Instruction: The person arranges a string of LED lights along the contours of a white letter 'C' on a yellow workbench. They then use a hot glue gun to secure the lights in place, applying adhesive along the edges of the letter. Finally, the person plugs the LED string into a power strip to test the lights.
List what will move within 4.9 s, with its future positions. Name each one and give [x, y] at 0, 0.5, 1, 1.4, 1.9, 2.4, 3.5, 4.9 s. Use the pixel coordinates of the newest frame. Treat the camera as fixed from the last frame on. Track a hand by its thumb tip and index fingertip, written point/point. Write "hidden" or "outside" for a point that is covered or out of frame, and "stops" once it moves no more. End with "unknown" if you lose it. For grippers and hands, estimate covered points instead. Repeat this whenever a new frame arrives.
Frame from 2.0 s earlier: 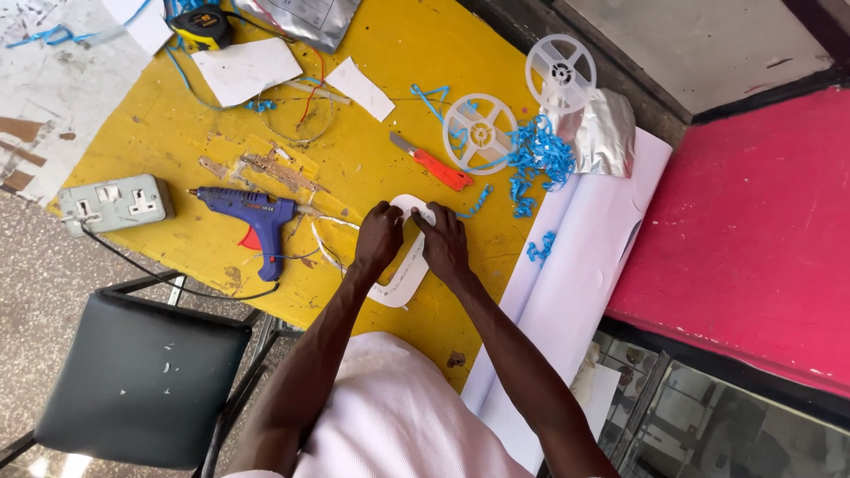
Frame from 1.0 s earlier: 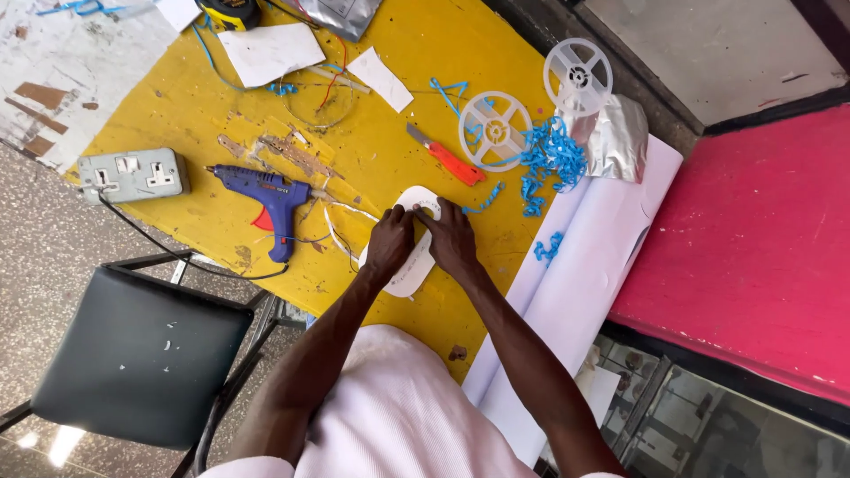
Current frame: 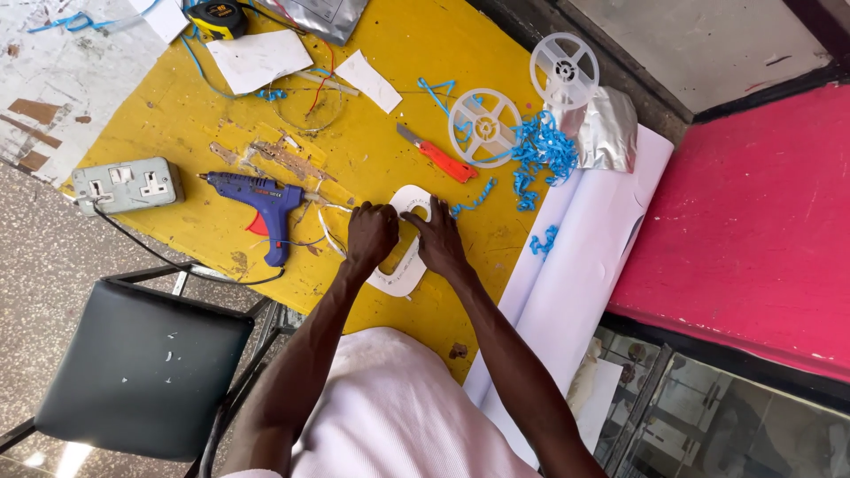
white letter C cutout: [414, 252] [416, 254] [413, 258] [410, 260] [409, 259] [412, 261] [410, 208] [427, 220]
white LED strip with wires: [339, 208] [338, 208] [337, 209] [332, 208] [325, 206] [326, 210] [369, 303] [361, 304]
left hand: [393, 221]/[395, 220] [394, 218]/[396, 217] [396, 216]/[394, 214] [392, 213]/[388, 208] [384, 208]/[383, 207] [388, 209]/[386, 207] [375, 257]/[374, 254] [369, 251]/[376, 253]
right hand: [422, 233]/[403, 213] [420, 226]/[404, 209] [407, 216]/[406, 214] [404, 213]/[411, 214] [404, 213]/[413, 216] [400, 216]/[416, 194] [419, 234]/[409, 204] [386, 244]/[383, 246]

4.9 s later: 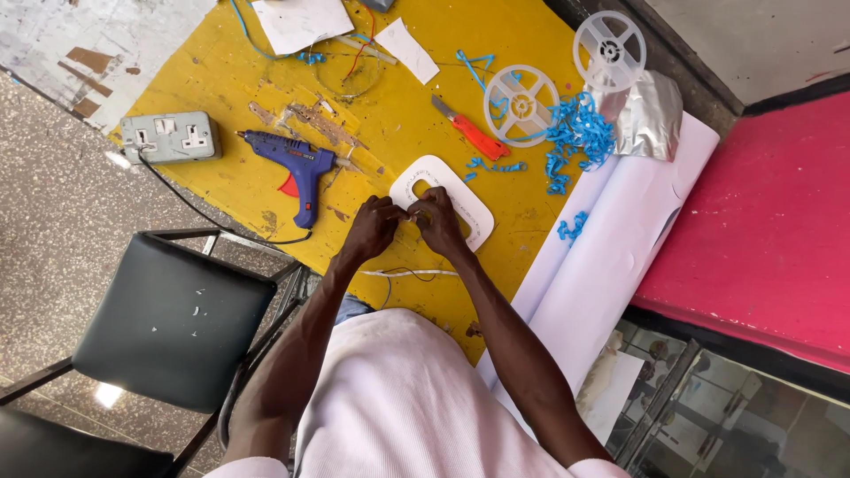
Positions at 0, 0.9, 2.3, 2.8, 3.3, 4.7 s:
white letter C cutout: [458, 194] [460, 192] [460, 190] [460, 190] [458, 193] [433, 166]
white LED strip with wires: [385, 272] [387, 269] [378, 260] [377, 260] [381, 265] [379, 235]
left hand: [397, 219]/[404, 222] [405, 209]/[407, 199] [393, 196]/[396, 197] [393, 194]/[394, 194] [388, 198]/[388, 196] [385, 194]/[389, 191]
right hand: [414, 216]/[411, 217] [418, 216]/[415, 209] [413, 209]/[407, 203] [414, 211]/[408, 211] [402, 211]/[407, 188] [403, 232]/[391, 214]

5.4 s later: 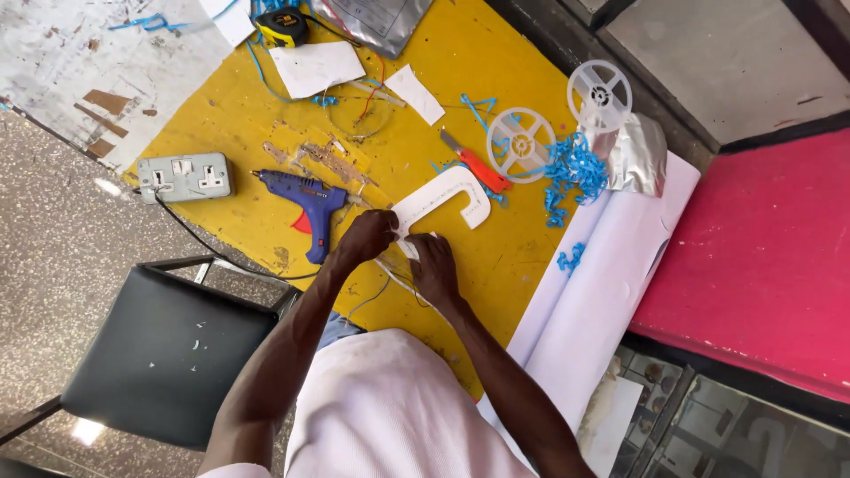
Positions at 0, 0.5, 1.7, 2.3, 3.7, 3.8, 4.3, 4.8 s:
white letter C cutout: [433, 193] [429, 205] [430, 205] [411, 214] stops
left hand: [394, 236]/[397, 228] [388, 235]/[392, 235] [388, 235]/[389, 235] [386, 253]/[390, 253] [402, 249]/[397, 247] [402, 249]/[398, 245] [402, 247]/[396, 232] [388, 244]/[389, 237]
right hand: [410, 259]/[404, 238] [416, 270]/[407, 256] [409, 263]/[396, 247] [437, 267]/[421, 266] [420, 277]/[405, 263] [420, 281]/[405, 264] [408, 268]/[406, 263] [408, 266]/[406, 264]

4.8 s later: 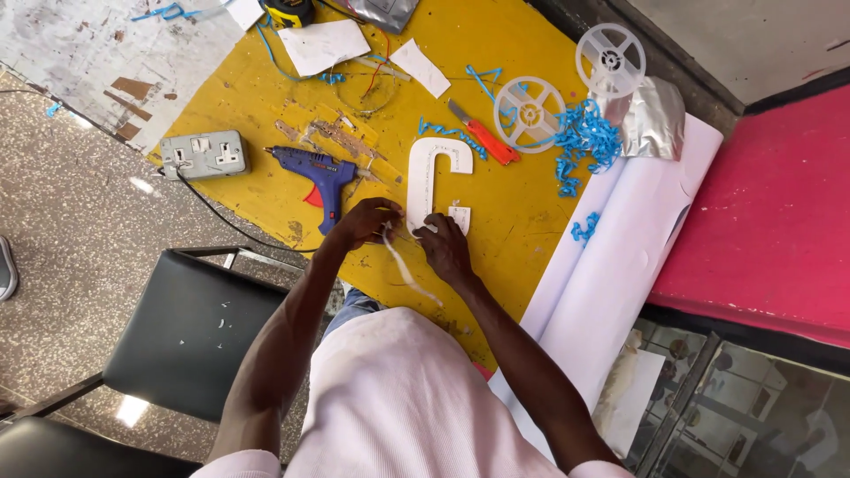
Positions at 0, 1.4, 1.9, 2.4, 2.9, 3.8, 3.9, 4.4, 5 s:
white letter C cutout: [420, 186] [423, 185] [423, 184] [423, 186] [424, 186] [418, 204] stops
white LED strip with wires: [397, 258] [415, 154] [426, 167] [429, 172] [431, 170] [418, 173] stops
left hand: [399, 215]/[400, 210] [408, 205]/[400, 199] [421, 206]/[419, 199] [420, 205]/[416, 199] [421, 203]/[416, 200] [416, 220]/[404, 205] [417, 217]/[403, 199] [417, 207]/[402, 185] [416, 207]/[406, 184]
right hand: [419, 238]/[417, 236] [419, 236]/[417, 234] [418, 235]/[416, 232] [418, 236]/[411, 226] [418, 237]/[413, 223] [425, 257]/[419, 243] [424, 256]/[418, 243] [425, 256]/[416, 234] [420, 243]/[415, 230]

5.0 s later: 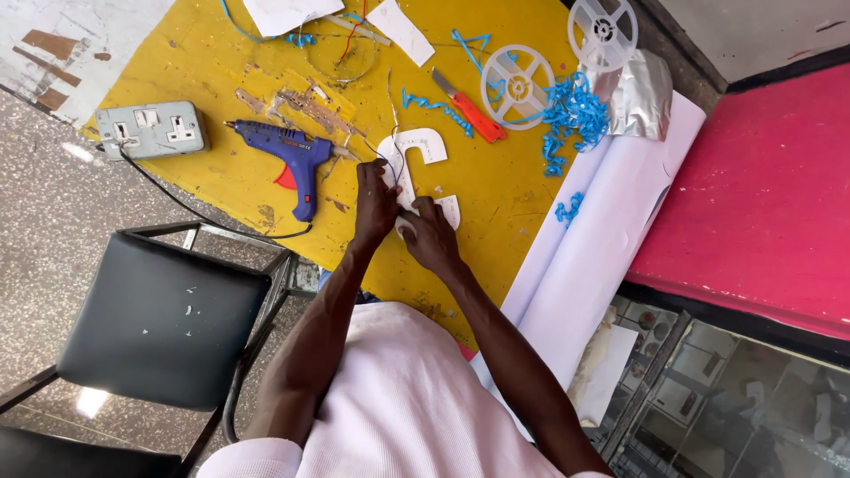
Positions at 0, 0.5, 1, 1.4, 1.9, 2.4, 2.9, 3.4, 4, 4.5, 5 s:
left hand: [397, 188]/[387, 164] [401, 190]/[389, 178] [401, 193]/[387, 182] [404, 201]/[388, 193] [401, 205]/[387, 191] [402, 203]/[392, 195] [401, 203]/[392, 185] [403, 207]/[395, 176] [383, 204]/[395, 173] [380, 185]/[388, 169] [388, 162]/[384, 151]
right hand: [403, 228]/[397, 213] [410, 213]/[400, 182] [401, 168]/[398, 156] [393, 171]/[394, 167] [392, 170]/[399, 167] [392, 167]/[397, 165] [391, 168]/[396, 154] [414, 172]/[404, 168] [420, 236]/[399, 209] [416, 221]/[400, 202] [399, 164]/[408, 146]

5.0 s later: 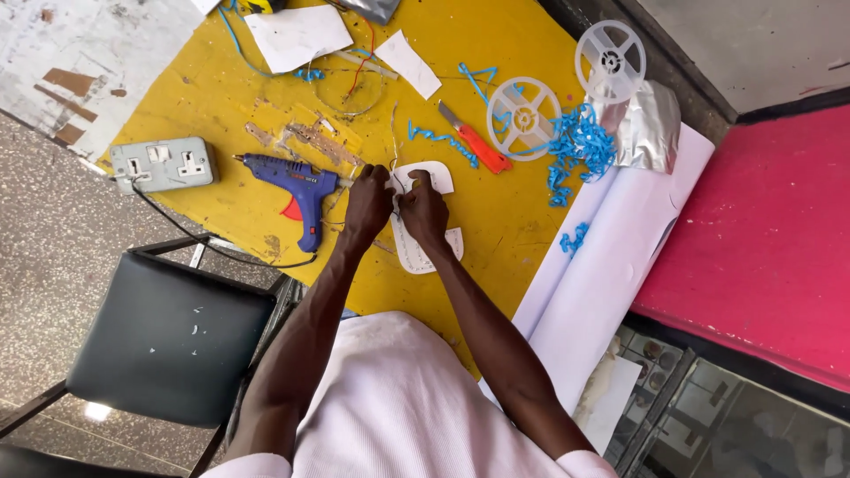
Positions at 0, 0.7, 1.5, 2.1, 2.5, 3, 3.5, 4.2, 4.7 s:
white LED strip with wires: [394, 170] [390, 194] [390, 183] [393, 173] [393, 178] [404, 166] [419, 172] [428, 165] [424, 162]
left hand: [390, 193]/[386, 182] [385, 190]/[383, 183] [391, 190]/[379, 186] [387, 184]/[387, 186] [389, 195]/[393, 189] [395, 190]/[396, 183] [394, 192]/[403, 179] [402, 189]/[406, 174] [406, 197]/[407, 170]
right hand: [401, 196]/[410, 178] [412, 262]/[402, 263] [394, 172]/[384, 165] [396, 172]/[402, 172] [396, 174]/[404, 166] [408, 169]/[402, 160] [439, 183]/[440, 184] [455, 166]/[445, 158] [449, 159]/[444, 151]

